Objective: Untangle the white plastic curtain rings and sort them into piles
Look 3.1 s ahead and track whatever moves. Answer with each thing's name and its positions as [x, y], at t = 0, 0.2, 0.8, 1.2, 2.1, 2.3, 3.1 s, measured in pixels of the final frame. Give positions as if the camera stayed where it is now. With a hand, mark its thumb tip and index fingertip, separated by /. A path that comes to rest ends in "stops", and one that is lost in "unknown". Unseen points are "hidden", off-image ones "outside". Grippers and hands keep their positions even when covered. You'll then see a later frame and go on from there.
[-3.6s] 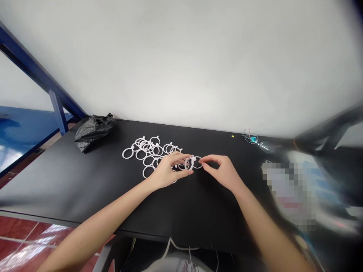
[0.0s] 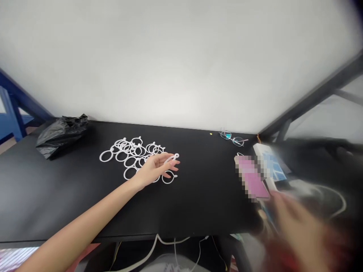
left hand: [176, 160]/[178, 157] [177, 161]/[178, 157] [178, 160]/[178, 157] [177, 160]/[177, 157] [174, 158]/[175, 155] [172, 162]/[171, 153] [170, 165]/[171, 157]

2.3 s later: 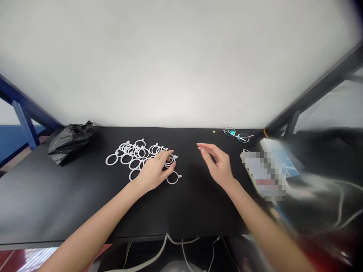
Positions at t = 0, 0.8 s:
right hand: [205, 151]/[200, 146] [186, 160]/[182, 160]

